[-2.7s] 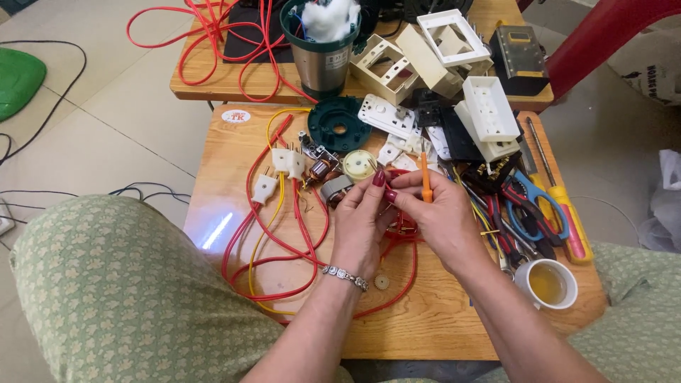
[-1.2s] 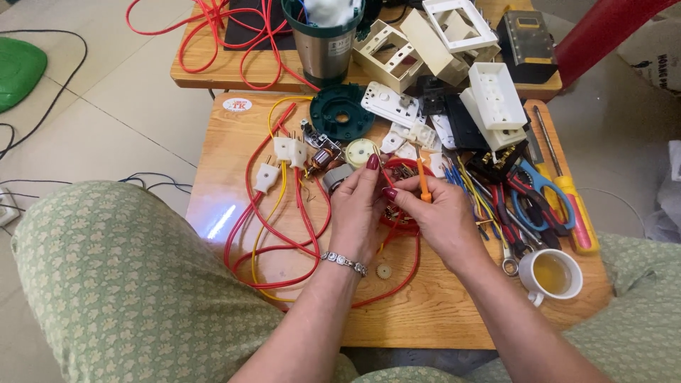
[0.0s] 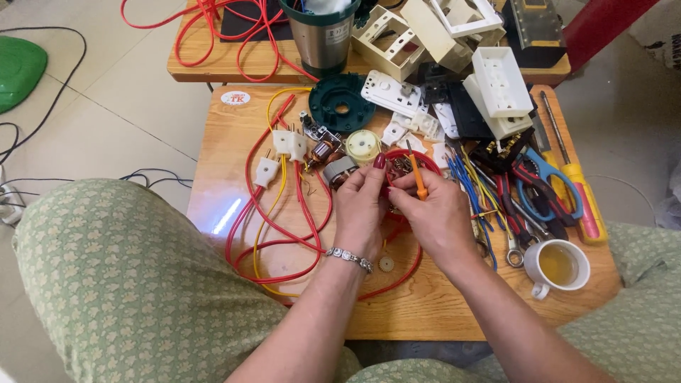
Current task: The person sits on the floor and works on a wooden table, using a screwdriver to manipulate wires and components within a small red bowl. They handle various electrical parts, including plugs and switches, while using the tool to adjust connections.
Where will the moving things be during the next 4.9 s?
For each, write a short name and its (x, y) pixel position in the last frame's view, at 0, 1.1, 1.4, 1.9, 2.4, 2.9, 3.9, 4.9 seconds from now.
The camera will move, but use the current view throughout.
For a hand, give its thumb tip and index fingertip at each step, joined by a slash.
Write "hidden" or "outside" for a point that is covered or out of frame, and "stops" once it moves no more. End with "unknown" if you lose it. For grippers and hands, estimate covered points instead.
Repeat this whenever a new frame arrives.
orange-handled screwdriver: (419, 182) (426, 181) (435, 179) (443, 178) (436, 180) stops
small brass plug pin: (386, 179) (371, 154) (371, 153) (397, 171) (404, 180) (397, 179) (401, 177) (406, 176)
left hand: (380, 161)/(385, 166) (367, 155)/(373, 156) (376, 157)/(379, 160) (389, 171)/(391, 163) (400, 176)/(399, 164) (386, 169)/(387, 170) (393, 172)/(399, 166) (398, 194)/(405, 195)
right hand: (390, 196)/(395, 188) (395, 196)/(398, 188) (406, 194)/(407, 187) (413, 189)/(414, 184) (401, 196)/(409, 187) (406, 196)/(411, 190) (413, 194)/(407, 189) (419, 188)/(422, 182)

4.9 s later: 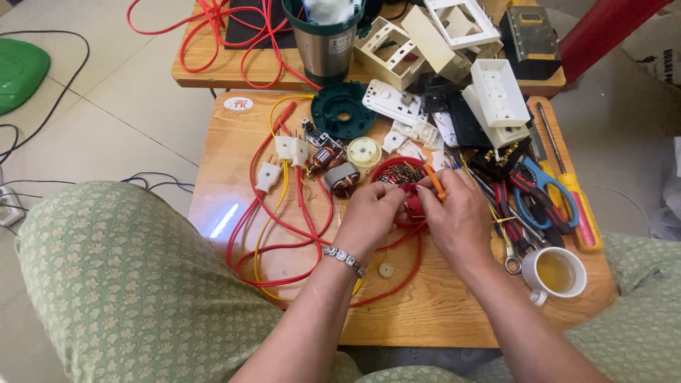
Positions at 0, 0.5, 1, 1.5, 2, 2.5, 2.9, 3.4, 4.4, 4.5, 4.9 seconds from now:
orange-handled screwdriver: (436, 183) (447, 181) (443, 186) (441, 187) (439, 186) (436, 188) (443, 184) (442, 185) (449, 184) (450, 184) (436, 188)
small brass plug pin: (409, 181) (412, 181) (411, 185) (406, 184) (400, 181) (398, 186) (397, 184) (408, 185) (387, 174) (394, 178) (401, 182)
left hand: (400, 199)/(407, 200) (394, 181)/(402, 170) (392, 186)/(402, 168) (393, 181)/(398, 173) (387, 177)/(394, 174) (386, 187)/(397, 185) (388, 178)/(393, 177) (401, 181)/(403, 174) (377, 166)/(390, 170) (389, 174)/(395, 176) (398, 177)/(400, 170)
right hand: (421, 193)/(425, 187) (427, 193)/(425, 187) (424, 197)/(422, 193) (418, 198)/(416, 191) (416, 195)/(411, 191) (413, 197)/(403, 195) (413, 192)/(410, 181) (413, 196)/(412, 188) (416, 193)/(419, 187) (416, 193)/(419, 187) (413, 196)/(409, 190)

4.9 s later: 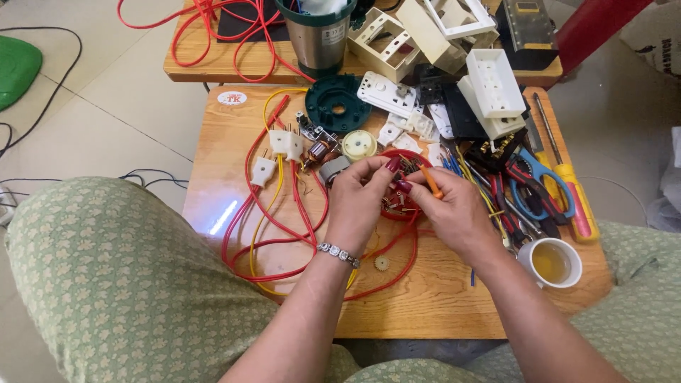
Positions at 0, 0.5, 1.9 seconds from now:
left hand: (393, 171)/(395, 164) (389, 164)/(394, 164) (376, 158)/(385, 162)

